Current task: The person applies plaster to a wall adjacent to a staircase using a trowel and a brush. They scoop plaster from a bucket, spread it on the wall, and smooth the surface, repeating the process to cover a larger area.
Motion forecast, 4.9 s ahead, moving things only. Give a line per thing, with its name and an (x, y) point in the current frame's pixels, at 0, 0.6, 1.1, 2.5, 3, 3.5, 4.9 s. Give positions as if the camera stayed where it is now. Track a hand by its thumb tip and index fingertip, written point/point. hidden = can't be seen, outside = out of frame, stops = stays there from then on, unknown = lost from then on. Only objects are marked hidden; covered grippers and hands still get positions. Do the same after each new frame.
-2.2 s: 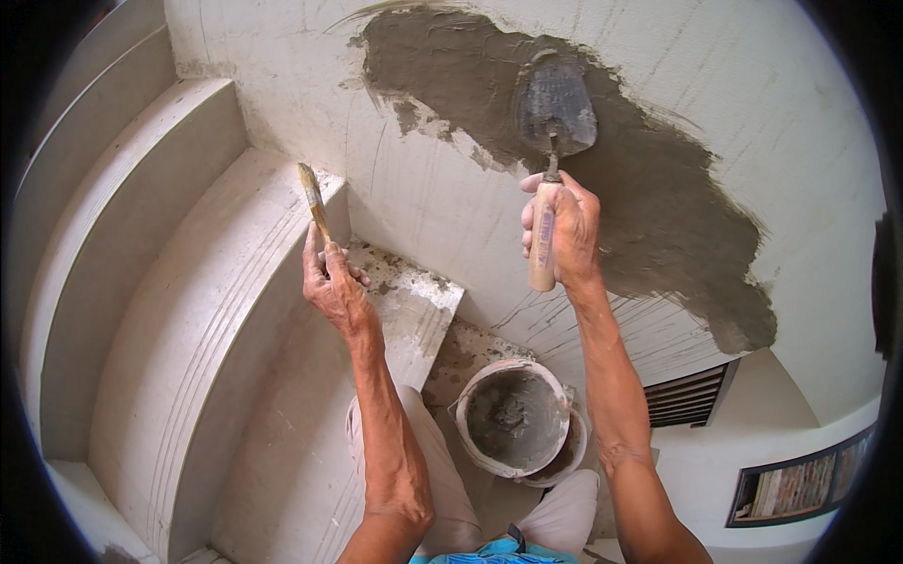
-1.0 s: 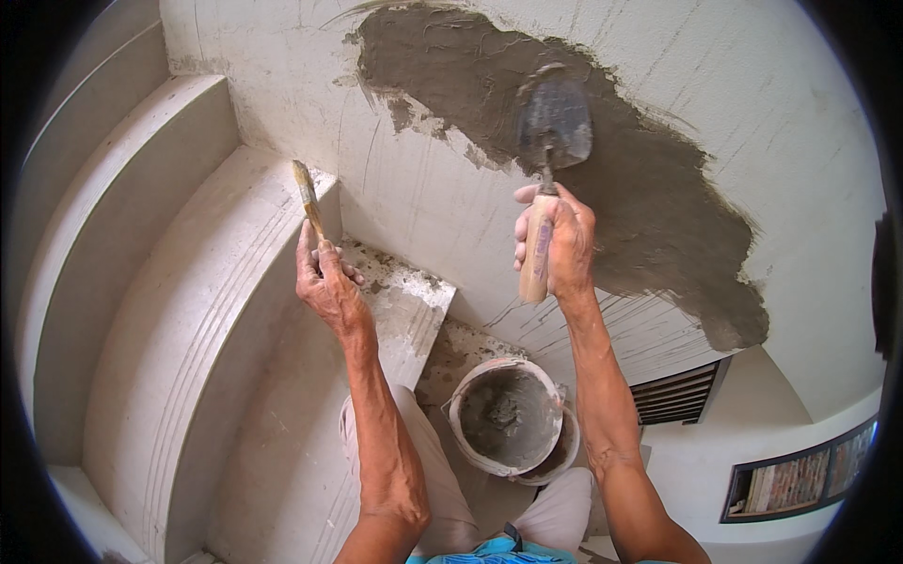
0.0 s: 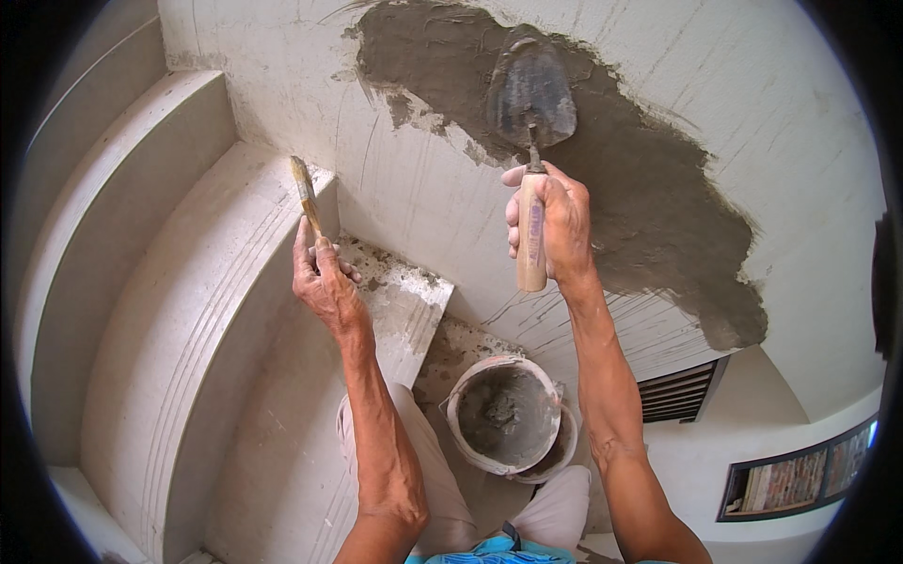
metal trowel with wooden handle: (533, 142) (511, 150) (503, 145) (557, 173) (543, 179) (524, 180) (518, 144)
right hand: (539, 173)/(507, 188) (524, 178)/(496, 194) (505, 177)/(488, 191) (559, 202)/(523, 209) (553, 207)/(515, 218) (539, 206)/(505, 220) (532, 165)/(501, 184)

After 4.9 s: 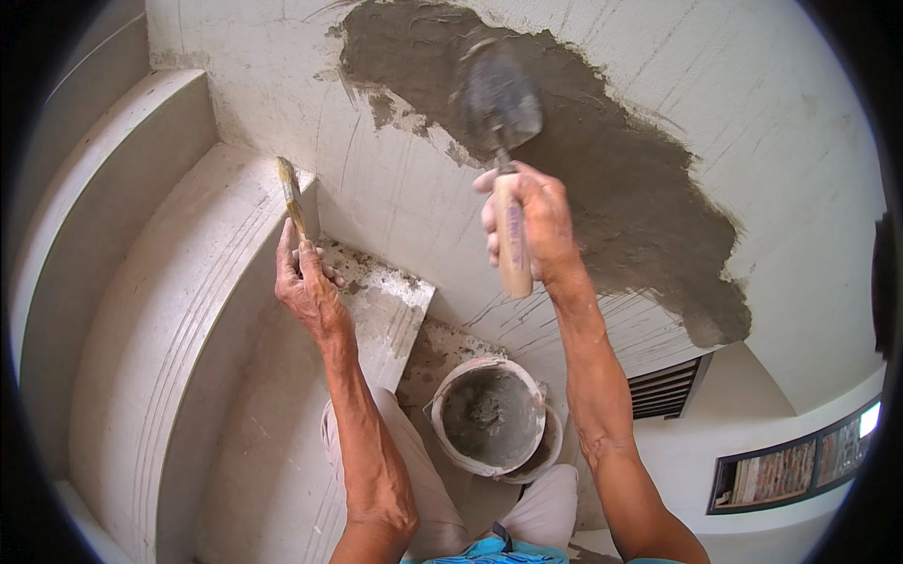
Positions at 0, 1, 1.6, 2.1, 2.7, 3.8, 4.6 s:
metal trowel with wooden handle: (501, 145) (497, 135) (478, 142) (496, 133) (504, 137) (485, 114) (437, 143)
right hand: (515, 166)/(483, 185) (507, 165)/(480, 184) (485, 170)/(462, 187) (502, 164)/(479, 181) (504, 172)/(482, 184) (488, 148)/(467, 162) (450, 165)/(430, 186)

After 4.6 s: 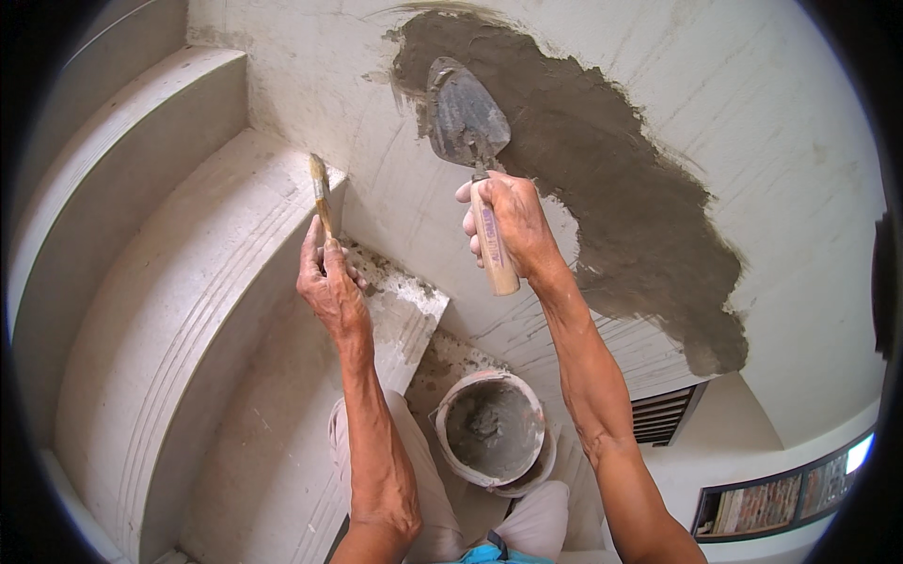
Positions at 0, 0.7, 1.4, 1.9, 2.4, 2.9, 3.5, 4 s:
metal trowel with wooden handle: (478, 158) (496, 129) (495, 133) (516, 141) (530, 139) (551, 152) (548, 153) (559, 157)
right hand: (489, 181)/(466, 199) (502, 156)/(476, 176) (493, 156)/(475, 178) (520, 170)/(497, 181) (534, 168)/(510, 185) (561, 183)/(533, 192) (555, 188)/(531, 200) (568, 190)/(541, 198)

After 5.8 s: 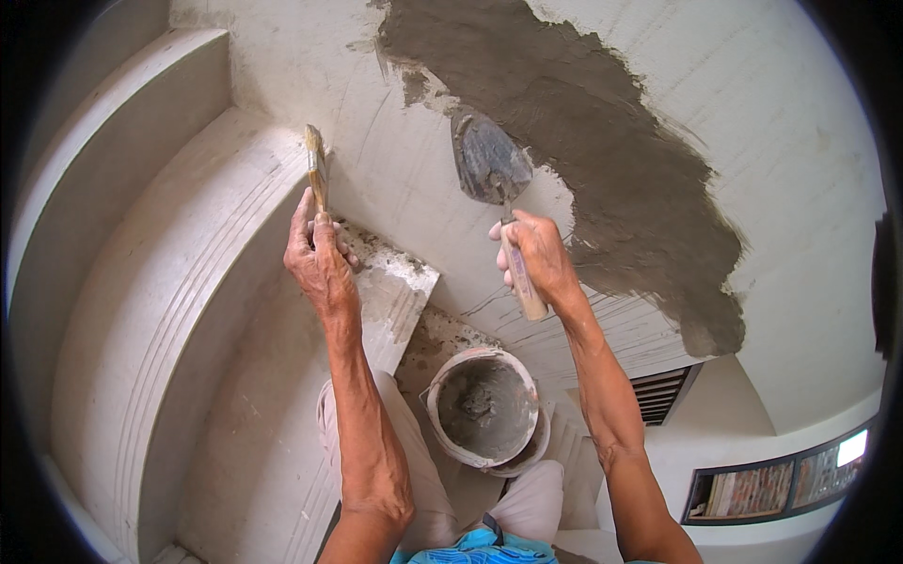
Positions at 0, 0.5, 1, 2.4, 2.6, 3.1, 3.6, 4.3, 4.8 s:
metal trowel with wooden handle: (504, 199) (502, 190) (571, 170) (551, 143) (525, 181) (530, 188) (532, 181) (554, 207) (544, 204)
right hand: (514, 227)/(499, 241) (508, 218)/(494, 230) (573, 205)/(544, 209) (554, 176)/(528, 191) (538, 210)/(512, 224) (546, 220)/(520, 231) (552, 206)/(525, 220) (572, 237)/(541, 243) (558, 237)/(531, 244)

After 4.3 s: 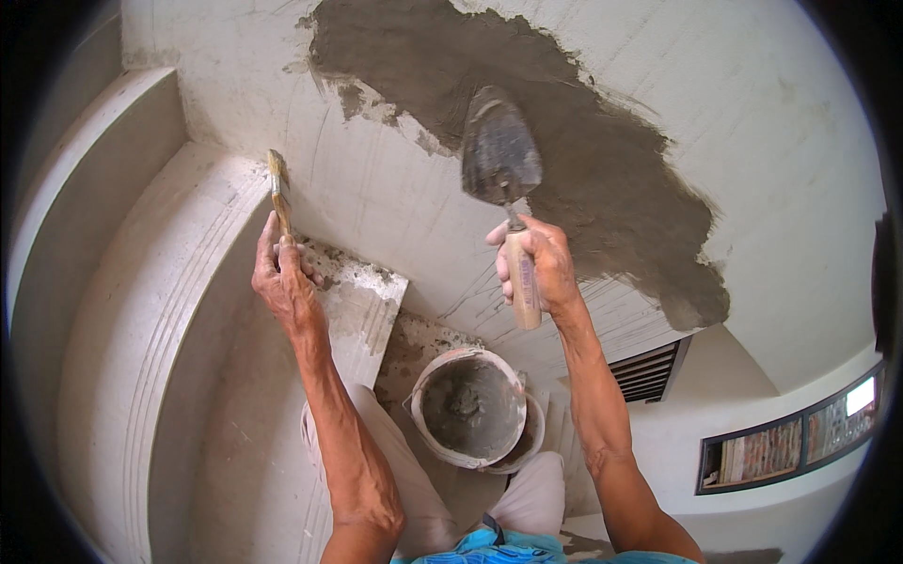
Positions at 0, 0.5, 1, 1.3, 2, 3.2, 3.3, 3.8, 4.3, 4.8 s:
metal trowel with wooden handle: (506, 199) (496, 198) (479, 190) (539, 149) (491, 180) (527, 188) (522, 199) (547, 195) (530, 198) (513, 197)
right hand: (528, 227)/(498, 237) (513, 229)/(488, 239) (497, 219)/(473, 236) (548, 180)/(515, 191) (513, 203)/(488, 220) (551, 217)/(522, 231) (543, 228)/(515, 242) (569, 221)/(537, 233) (551, 228)/(521, 243) (531, 228)/(504, 239)

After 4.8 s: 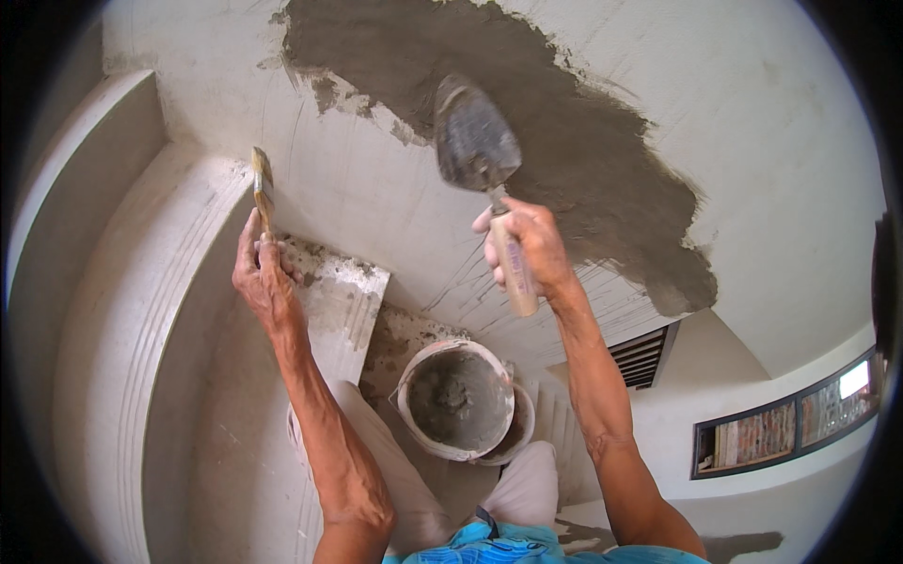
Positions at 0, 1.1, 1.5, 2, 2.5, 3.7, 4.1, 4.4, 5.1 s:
metal trowel with wooden handle: (490, 185) (451, 177) (435, 137) (419, 131) (417, 97) (336, 127) (330, 109) (325, 113) (398, 287)
small paintbrush: (262, 193) (258, 194) (255, 195) (251, 196) (253, 195) (243, 200) stops
left hand: (268, 232)/(257, 210) (264, 236)/(257, 214) (265, 237)/(253, 214) (261, 236)/(249, 217) (262, 238)/(252, 217) (253, 243)/(244, 220) stops
right hand: (509, 215)/(482, 228) (471, 204)/(451, 222) (453, 162)/(432, 183) (436, 154)/(420, 174) (424, 123)/(407, 146) (346, 135)/(342, 165) (333, 114)/(333, 144) (324, 125)/(326, 156) (421, 324)/(399, 316)

